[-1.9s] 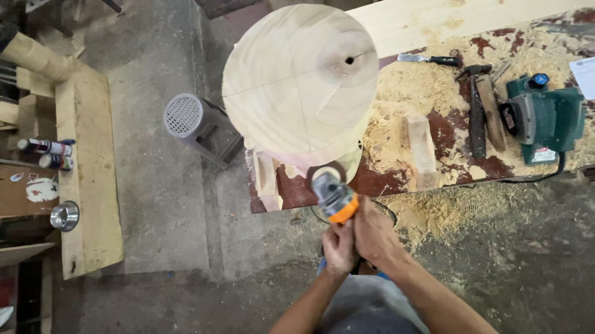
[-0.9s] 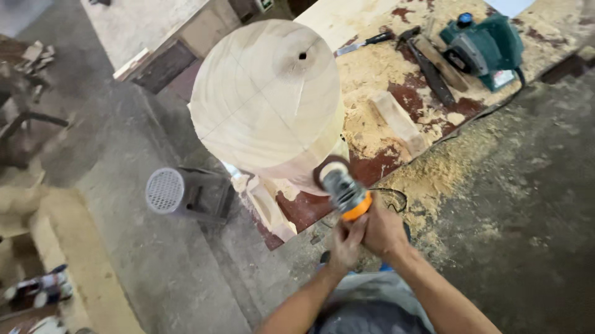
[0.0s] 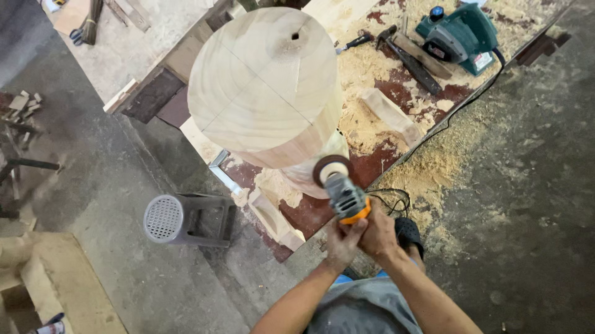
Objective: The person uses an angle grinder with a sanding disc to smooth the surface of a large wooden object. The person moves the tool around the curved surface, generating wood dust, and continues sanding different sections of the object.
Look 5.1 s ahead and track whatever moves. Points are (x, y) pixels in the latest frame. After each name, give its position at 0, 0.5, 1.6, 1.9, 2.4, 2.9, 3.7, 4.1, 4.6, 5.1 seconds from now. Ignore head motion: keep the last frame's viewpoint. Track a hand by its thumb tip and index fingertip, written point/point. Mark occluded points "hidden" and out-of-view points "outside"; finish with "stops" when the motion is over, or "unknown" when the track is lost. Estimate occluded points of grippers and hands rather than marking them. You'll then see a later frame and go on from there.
orange and grey angle grinder: (348, 199) (348, 195) (302, 214) (346, 199) (328, 219) (359, 205) (336, 215) (374, 196) (352, 202) (365, 194)
left hand: (364, 221)/(362, 214) (363, 215)/(368, 210) (315, 231)/(326, 229) (361, 215)/(365, 223) (345, 237)/(347, 231) (374, 226)/(370, 217) (349, 234)/(348, 228) (390, 215)/(381, 207) (366, 221)/(367, 211) (382, 212)/(376, 205)
right hand: (345, 220)/(363, 203) (349, 219)/(368, 206) (312, 232)/(324, 218) (356, 214)/(370, 197) (331, 238)/(342, 212) (352, 224)/(370, 205) (331, 234)/(348, 208) (383, 196)/(376, 197) (362, 205)/(361, 202) (364, 211)/(374, 192)

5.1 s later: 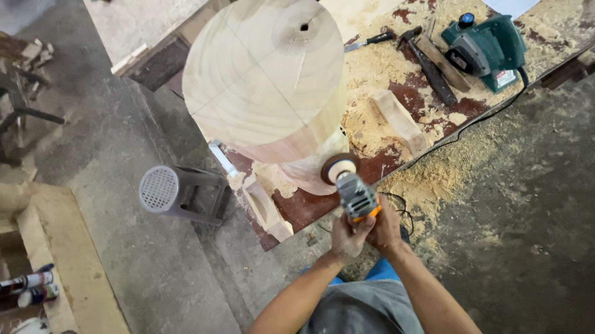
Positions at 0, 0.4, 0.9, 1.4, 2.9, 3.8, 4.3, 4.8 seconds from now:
orange and grey angle grinder: (358, 199) (380, 176) (363, 190) (359, 201) (346, 201) (344, 203) (387, 170) (400, 144)
left hand: (372, 221)/(367, 212) (392, 197)/(391, 191) (378, 211)/(382, 207) (375, 223)/(376, 213) (363, 220)/(359, 212) (364, 219)/(362, 215) (411, 183)/(401, 184) (422, 160)/(416, 162)
right hand: (355, 215)/(368, 198) (370, 196)/(388, 183) (361, 212)/(381, 197) (356, 220)/(369, 198) (349, 212)/(361, 196) (351, 219)/(358, 191) (388, 191)/(394, 167) (397, 169)/(401, 160)

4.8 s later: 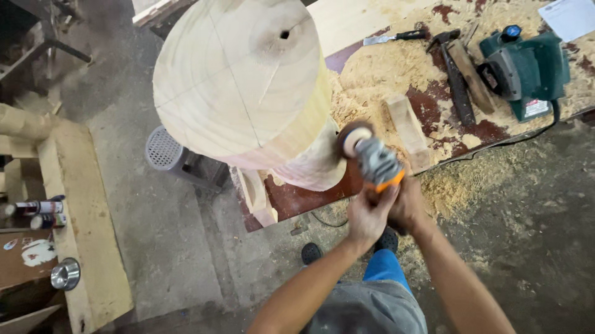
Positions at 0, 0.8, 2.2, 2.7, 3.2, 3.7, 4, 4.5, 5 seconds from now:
orange and grey angle grinder: (379, 166) (374, 154) (345, 187) (379, 136) (353, 196) (383, 146) (344, 210) (380, 162) (423, 184)
left hand: (393, 191)/(390, 190) (395, 166)/(394, 176) (365, 202)/(378, 210) (405, 157)/(399, 152) (375, 208)/(375, 210) (403, 162)/(393, 175) (368, 224)/(360, 210) (401, 178)/(391, 187) (315, 125)/(291, 108)
right hand: (368, 191)/(378, 182) (370, 178)/(383, 150) (365, 197)/(365, 178) (376, 164)/(395, 145) (362, 208)/(362, 182) (378, 165)/(391, 146) (361, 218)/(359, 196) (378, 175)/(390, 157) (408, 203)/(421, 195)

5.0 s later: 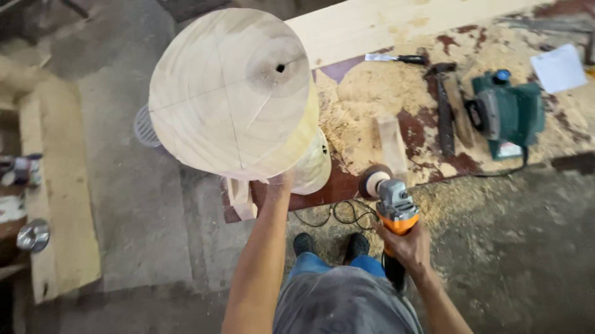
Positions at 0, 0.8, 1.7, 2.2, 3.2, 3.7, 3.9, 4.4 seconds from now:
orange and grey angle grinder: (397, 212) (380, 263) (263, 220) (267, 217) (256, 211) (307, 226) (319, 222) (295, 217)
large rounded wooden pedestal: (240, 102) (267, 118) (227, 108) stops
left hand: (302, 139)/(281, 119) (287, 133)/(284, 120) (261, 246)/(279, 239) (275, 240)/(279, 250) (261, 236)/(261, 245) (310, 254)/(311, 253) (324, 250)/(320, 244) (299, 246)/(303, 235)
right hand: (380, 228)/(394, 221) (362, 266)/(373, 258) (255, 243)/(277, 226) (265, 240)/(281, 223) (258, 234)/(268, 227) (294, 241)/(324, 228) (305, 238)/(337, 223) (288, 233)/(314, 222)

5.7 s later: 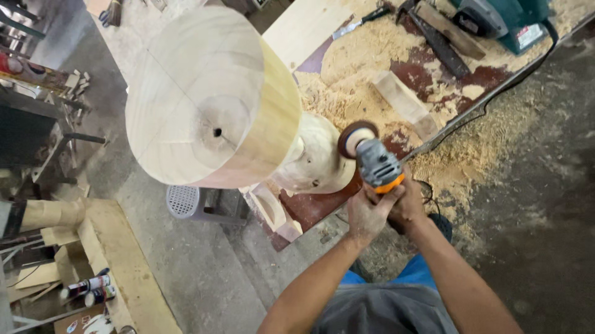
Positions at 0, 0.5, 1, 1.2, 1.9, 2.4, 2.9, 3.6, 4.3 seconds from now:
orange and grey angle grinder: (380, 169) (305, 222) (358, 220) (367, 214) (308, 225) (367, 227) (314, 242) (330, 235) (375, 223)
left hand: (401, 190)/(390, 189) (319, 248)/(322, 229) (375, 245)/(372, 234) (388, 238)/(383, 230) (316, 251)/(325, 232) (386, 255)/(383, 250) (327, 264)/(326, 246) (339, 259)/(346, 255) (392, 247)/(394, 243)
right hand: (374, 194)/(388, 176) (316, 238)/(324, 215) (374, 223)/(370, 213) (366, 228)/(383, 207) (324, 248)/(332, 228) (376, 234)/(379, 226) (325, 267)/(333, 251) (335, 260)/(345, 250) (373, 249)/(397, 222)

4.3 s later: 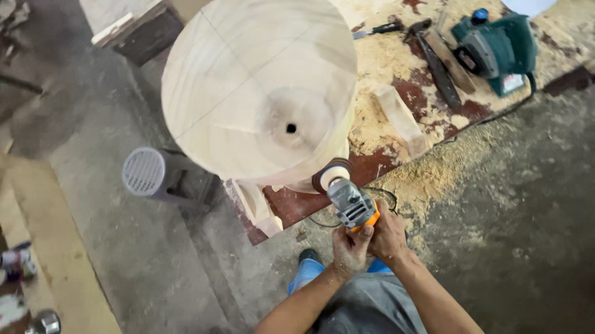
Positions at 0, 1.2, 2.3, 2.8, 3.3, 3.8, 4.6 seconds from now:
orange and grey angle grinder: (354, 206) (340, 218) (363, 200) (366, 156) (343, 206) (371, 159) (368, 192)
left hand: (370, 228)/(370, 224) (355, 239)/(360, 230) (386, 211)/(382, 209) (390, 172)/(384, 182) (363, 222)/(364, 214) (394, 171)/(392, 182) (396, 200)/(385, 195)
right hand: (350, 229)/(371, 206) (352, 239)/(366, 216) (368, 218)/(373, 188) (370, 181)/(384, 158) (366, 214)/(364, 197) (375, 179)/(387, 158) (374, 207)/(378, 180)

